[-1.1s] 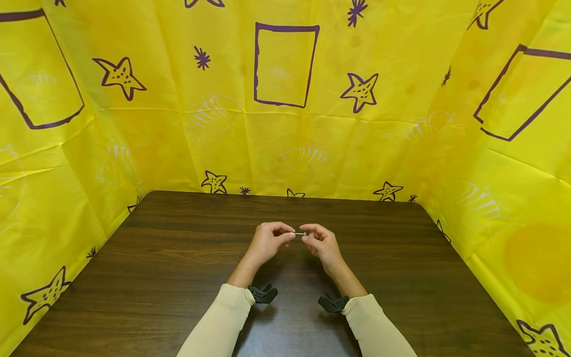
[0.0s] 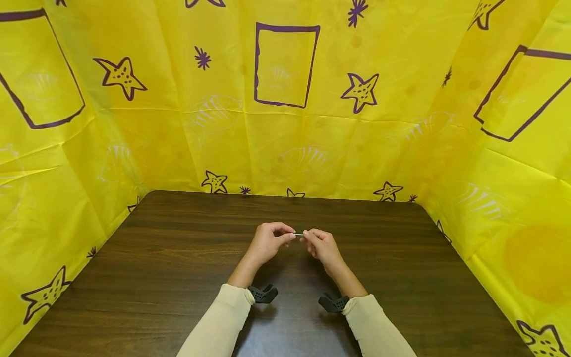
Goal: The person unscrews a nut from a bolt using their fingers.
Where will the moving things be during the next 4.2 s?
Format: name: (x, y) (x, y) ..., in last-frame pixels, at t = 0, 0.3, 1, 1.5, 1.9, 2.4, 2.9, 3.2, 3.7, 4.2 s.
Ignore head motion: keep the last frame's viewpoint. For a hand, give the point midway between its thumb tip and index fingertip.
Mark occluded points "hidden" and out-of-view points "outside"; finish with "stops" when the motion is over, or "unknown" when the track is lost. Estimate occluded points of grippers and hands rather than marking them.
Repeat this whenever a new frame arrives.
silver metal bolt: (298, 235) (297, 233) (295, 233) (289, 238) (287, 240) (285, 241) (285, 241) (284, 243) (284, 248) (283, 248)
small silver nut: (304, 235) (303, 233) (303, 234) (305, 240) (307, 243) (301, 252) stops
left hand: (292, 236) (291, 236) (288, 236) (282, 241) (280, 242) (278, 243) (278, 243) (277, 245) (277, 250) (277, 251)
right hand: (300, 238) (298, 237) (299, 237) (302, 245) stops

